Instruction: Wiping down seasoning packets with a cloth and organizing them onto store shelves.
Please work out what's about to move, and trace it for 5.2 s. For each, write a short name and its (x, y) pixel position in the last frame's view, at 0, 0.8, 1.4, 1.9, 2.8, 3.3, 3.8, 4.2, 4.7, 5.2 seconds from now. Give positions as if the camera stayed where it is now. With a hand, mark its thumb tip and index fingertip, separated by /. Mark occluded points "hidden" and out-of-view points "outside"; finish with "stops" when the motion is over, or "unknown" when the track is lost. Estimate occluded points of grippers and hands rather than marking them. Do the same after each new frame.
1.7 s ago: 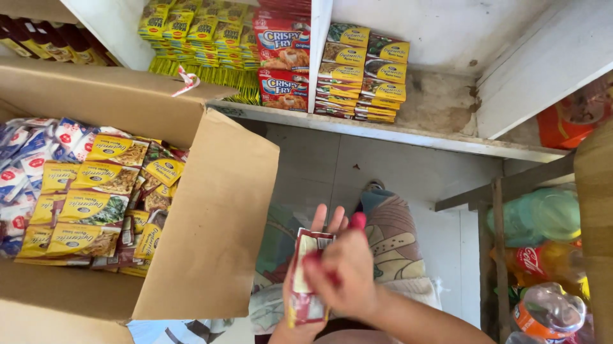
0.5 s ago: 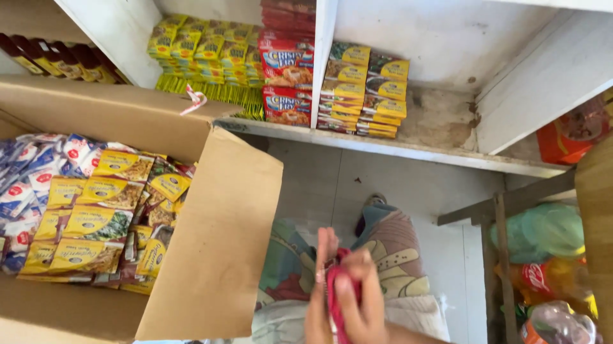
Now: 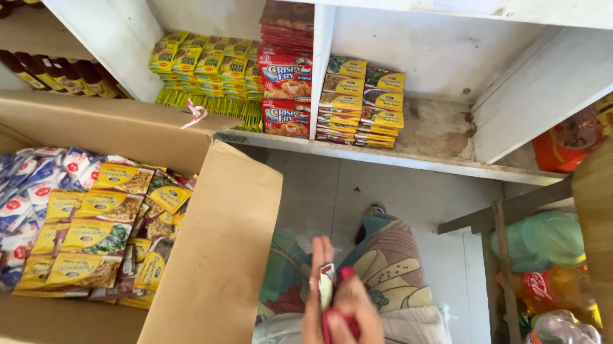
maroon and yellow seasoning packet strip: (327, 291) (321, 304) (293, 305) (290, 268) (297, 263) (305, 264) (300, 266) (294, 272) (295, 275) (332, 270)
red cloth: (341, 306) (342, 295) (353, 311) (328, 294) (334, 283) (338, 276) (339, 277) (335, 285) (346, 281) (372, 258)
left hand: (327, 287)/(316, 255) (305, 269)/(310, 233) (298, 243)/(328, 221) (293, 244)/(312, 216) (298, 240)/(320, 223) (298, 241)/(320, 223) (297, 244)/(322, 220) (278, 246)/(312, 220) (276, 248)/(310, 221) (340, 261)/(343, 234)
right hand: (332, 312)/(339, 312) (338, 260)/(337, 247) (344, 267)/(357, 263) (310, 258)/(316, 249) (312, 286)/(321, 281) (317, 288)/(325, 284) (334, 239)/(341, 237) (331, 255)/(337, 250) (358, 251)/(355, 247) (369, 209)/(377, 218)

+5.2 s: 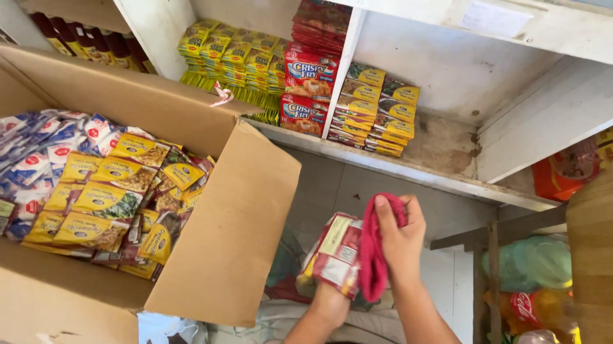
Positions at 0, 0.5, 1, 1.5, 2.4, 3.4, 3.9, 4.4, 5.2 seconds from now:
maroon and yellow seasoning packet strip: (335, 254) (309, 240) (316, 234) (317, 240) (317, 246) (336, 259) stops
red cloth: (375, 247) (348, 264) (349, 250) (342, 270) (338, 262) (372, 261) (371, 263) (367, 264) (369, 269)
left hand: (345, 246)/(349, 222) (314, 237)/(339, 225) (306, 231)/(336, 217) (314, 235)/(339, 220) (317, 246)/(339, 237) (332, 243)/(351, 234) (324, 242)/(347, 232) stops
right hand: (380, 200)/(385, 210) (342, 235)/(351, 231) (326, 262)/(336, 254) (330, 249)/(334, 240) (326, 242)/(332, 235) (367, 231)/(371, 225) (365, 237)/(369, 226) (365, 231)/(368, 225) (365, 243)/(369, 233)

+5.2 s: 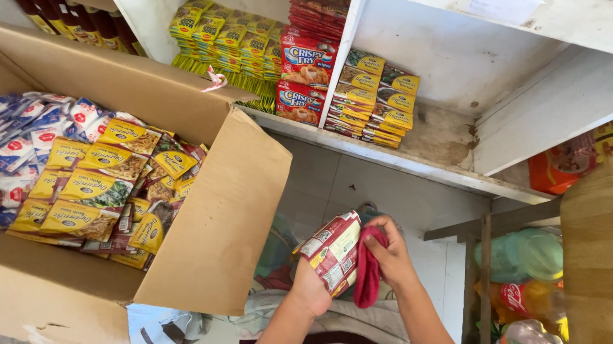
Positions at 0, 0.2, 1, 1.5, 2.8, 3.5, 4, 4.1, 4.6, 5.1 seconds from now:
right hand: (365, 239)/(368, 229) (365, 233)/(368, 230) (359, 250)/(365, 230) (360, 243)/(366, 229) (363, 236)/(367, 228) (363, 237)/(367, 229) (361, 247)/(366, 227) stops

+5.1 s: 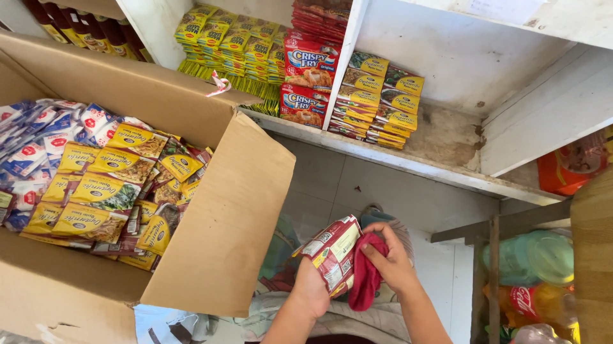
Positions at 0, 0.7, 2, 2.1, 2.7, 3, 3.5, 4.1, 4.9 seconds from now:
right hand: (362, 246)/(365, 233) (360, 252)/(362, 233) (360, 264)/(362, 234) (360, 263)/(361, 235) (362, 261)/(362, 235) (359, 258)/(361, 234) (366, 264)/(362, 235) (359, 257)/(362, 235) (353, 263)/(357, 235)

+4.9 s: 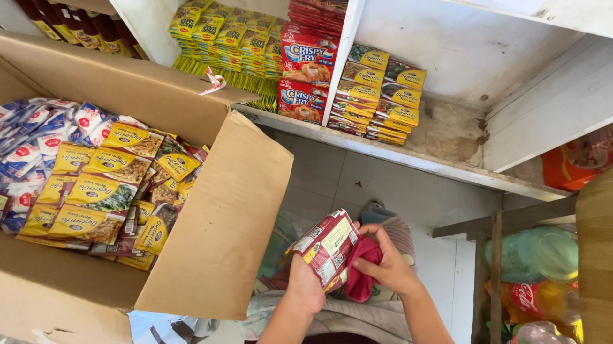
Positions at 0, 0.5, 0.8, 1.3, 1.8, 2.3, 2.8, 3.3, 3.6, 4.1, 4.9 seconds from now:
maroon and yellow seasoning packet strip: (326, 248) (325, 247) (324, 247) (321, 245) (320, 246) (323, 247) (324, 247) (327, 248) (338, 249) (307, 234) (302, 240)
red cloth: (361, 269) (361, 267) (361, 266) (357, 265) (355, 268) (354, 269) (358, 269) (365, 272) (375, 267) (350, 244) (329, 266)
left hand: (319, 231)/(345, 221) (318, 231)/(342, 220) (316, 231)/(343, 220) (314, 230)/(340, 219) (315, 230)/(341, 219) (319, 231)/(343, 220) (318, 231)/(342, 220) (314, 230)/(341, 217) (327, 237)/(353, 225) (293, 230)/(320, 213) (290, 238)/(308, 216)
right hand: (354, 261)/(358, 233) (352, 264)/(355, 233) (353, 266)/(355, 232) (344, 264)/(351, 230) (349, 252)/(352, 231) (358, 241)/(357, 232) (357, 247)/(358, 232) (359, 260)/(361, 234) (378, 235)/(386, 227) (321, 285)/(325, 245) (330, 245)/(336, 212)

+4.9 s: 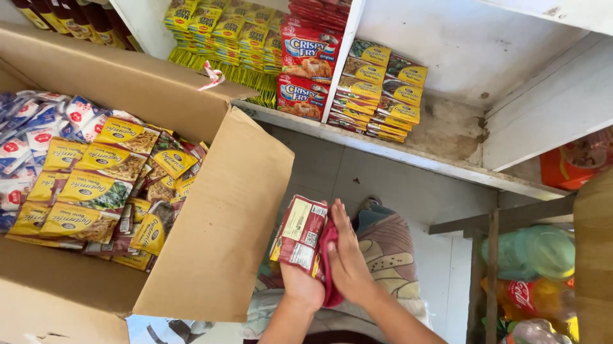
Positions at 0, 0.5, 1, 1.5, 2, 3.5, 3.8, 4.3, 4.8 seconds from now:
maroon and yellow seasoning packet strip: (301, 234) (302, 234) (297, 232) (300, 231) (298, 227) (316, 242) (334, 248) (329, 251) (332, 257)
red cloth: (329, 260) (326, 257) (320, 257) (320, 257) (323, 253) (353, 245) (373, 257) (355, 249) (355, 231)
left hand: (289, 232)/(307, 209) (288, 230)/(310, 208) (285, 229)/(307, 206) (289, 230)/(316, 212) (292, 231)/(312, 217) (300, 239)/(324, 224) (316, 244)/(345, 228) (332, 241)/(334, 209) (329, 243)/(334, 213)
right hand: (329, 239)/(336, 205) (330, 244)/(337, 212) (324, 249)/(330, 214) (324, 257)/(334, 218) (321, 267)/(329, 227) (359, 228)/(351, 214) (376, 230)/(367, 232) (357, 251)/(359, 229) (361, 242)/(359, 210)

